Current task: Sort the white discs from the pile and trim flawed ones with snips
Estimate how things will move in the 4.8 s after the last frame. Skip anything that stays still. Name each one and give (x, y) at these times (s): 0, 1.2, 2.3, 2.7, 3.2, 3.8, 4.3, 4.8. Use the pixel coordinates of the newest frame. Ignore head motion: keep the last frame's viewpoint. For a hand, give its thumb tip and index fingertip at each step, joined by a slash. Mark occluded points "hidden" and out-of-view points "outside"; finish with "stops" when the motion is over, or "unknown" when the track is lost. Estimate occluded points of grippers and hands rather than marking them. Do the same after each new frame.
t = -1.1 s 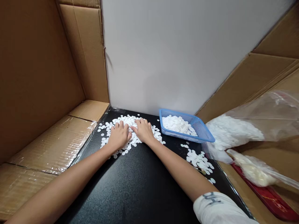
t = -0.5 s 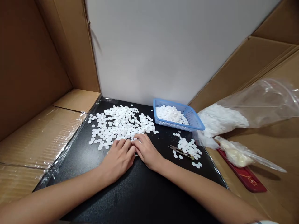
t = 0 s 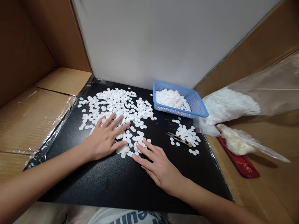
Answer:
left hand: (127, 141)/(130, 123) (129, 139)/(138, 127) (146, 165)/(154, 141) (143, 161)/(149, 136) (143, 180)/(157, 155) (150, 197)/(161, 166) (138, 189)/(149, 170) (132, 213)/(140, 223)
right hand: (145, 164)/(133, 157) (149, 172)/(144, 155) (152, 157)/(146, 152) (163, 147)/(158, 149) (163, 153)/(163, 159) (165, 169)/(169, 174) (164, 160)/(162, 162) (166, 153)/(164, 156)

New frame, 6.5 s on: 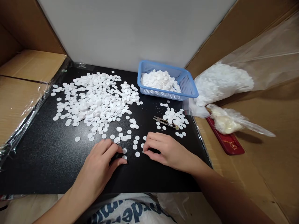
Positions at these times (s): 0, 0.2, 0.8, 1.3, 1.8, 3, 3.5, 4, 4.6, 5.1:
left hand: (125, 155)/(122, 155) (122, 155)/(120, 157) (131, 158)/(128, 160) (132, 146)/(132, 145) (130, 147)/(133, 153) (114, 142)/(115, 145) (112, 153)/(114, 156) (114, 142)/(116, 144) (101, 163)/(110, 160) (101, 161)/(107, 158)
right hand: (145, 150)/(145, 154) (143, 153)/(145, 157) (141, 156)/(143, 158) (146, 143)/(142, 142) (148, 134)/(147, 139) (126, 140)/(123, 139) (131, 143)/(127, 146) (133, 135)/(130, 136) (122, 153)/(127, 154) (116, 144)/(118, 146)

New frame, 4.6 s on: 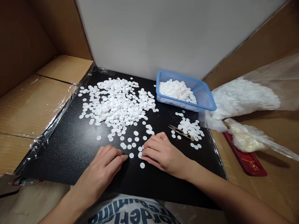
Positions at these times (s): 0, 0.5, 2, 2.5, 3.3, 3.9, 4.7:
left hand: (121, 161)/(129, 159) (122, 159)/(126, 157) (120, 155)/(122, 158) (121, 146)/(124, 149) (117, 148)/(121, 154) (115, 163)/(124, 159) (125, 154)/(132, 153)
right hand: (142, 154)/(144, 156) (134, 145)/(136, 147) (126, 157)/(128, 157) (127, 150)/(128, 151) (132, 149)/(136, 155) (137, 151)/(136, 152) (152, 138)/(149, 140)

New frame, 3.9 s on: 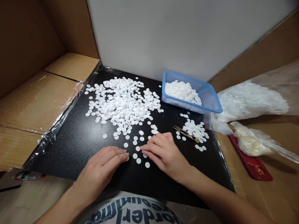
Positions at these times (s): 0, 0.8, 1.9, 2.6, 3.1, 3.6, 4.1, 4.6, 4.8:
metal thread snips: (186, 134) (186, 134) (184, 127) (205, 123) (184, 127) (187, 127) (187, 127) (188, 129) (188, 129)
small white disc: hidden hidden (150, 144) (163, 136) (176, 127) (184, 127) (188, 127) stops
left hand: (121, 160)/(130, 157) (131, 152)/(137, 152) (147, 141)/(146, 146) (170, 134)/(165, 135) (180, 126)/(179, 127) (186, 125)/(189, 127) (196, 124)/(191, 129) (198, 126)/(195, 130) (198, 127)/(194, 132)
right hand: (144, 149)/(142, 150) (158, 138)/(155, 139) (182, 127)/(181, 127) (197, 121)/(198, 106) (189, 130)/(179, 114) (193, 130)/(184, 116) (193, 131)/(185, 118) (194, 132)/(186, 120) (196, 130)/(186, 120)

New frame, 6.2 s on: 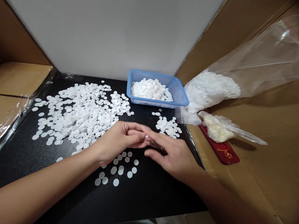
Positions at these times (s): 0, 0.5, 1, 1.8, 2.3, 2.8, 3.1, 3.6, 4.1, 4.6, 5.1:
metal thread snips: (157, 146) (166, 137) (153, 141) (155, 137) (162, 123) (155, 134) (155, 134) (154, 135) (154, 136) (154, 136) (156, 132)
small white disc: (146, 137) (142, 125) hidden hidden hidden hidden hidden hidden hidden hidden hidden
small white disc: hidden hidden hidden hidden (148, 130) (150, 133) (150, 134) (151, 135) (150, 136) stops
left hand: (152, 135)/(152, 132) (149, 128)/(147, 122) (100, 177)/(103, 183) (114, 156)/(112, 160) (156, 128)/(153, 124) (155, 131)/(155, 120) (156, 133)/(156, 121) (157, 134)/(157, 121) (154, 135)/(156, 121) (154, 139)/(156, 120) (152, 141)/(156, 120)
right hand: (150, 145)/(143, 130) (155, 131)/(159, 144) (142, 144)/(138, 147) (152, 137)/(146, 137) (166, 126)/(157, 115) (160, 137)/(152, 124) (160, 138)/(152, 124) (160, 138)/(151, 124) (160, 139)/(150, 126) (160, 140)/(149, 128) (162, 136)/(152, 126)

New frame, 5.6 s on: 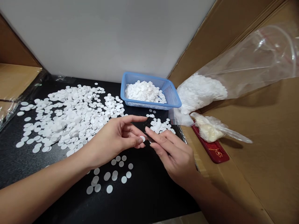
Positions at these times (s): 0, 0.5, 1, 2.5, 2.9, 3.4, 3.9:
metal thread snips: (149, 138) (158, 137) (174, 126) (152, 139) (147, 152) (154, 139) (164, 133)
left hand: (146, 139)/(149, 121) (149, 141)/(150, 125) (54, 144)/(62, 138) (114, 179)/(113, 182) (120, 160)/(117, 164) (127, 144)/(130, 144) (92, 185)/(92, 192)
right hand: (153, 143)/(144, 129) (149, 136)/(153, 143) (174, 125)/(166, 111) (148, 139)/(143, 131) (133, 154)/(134, 155) (147, 140)/(149, 142) (154, 131)/(158, 136)

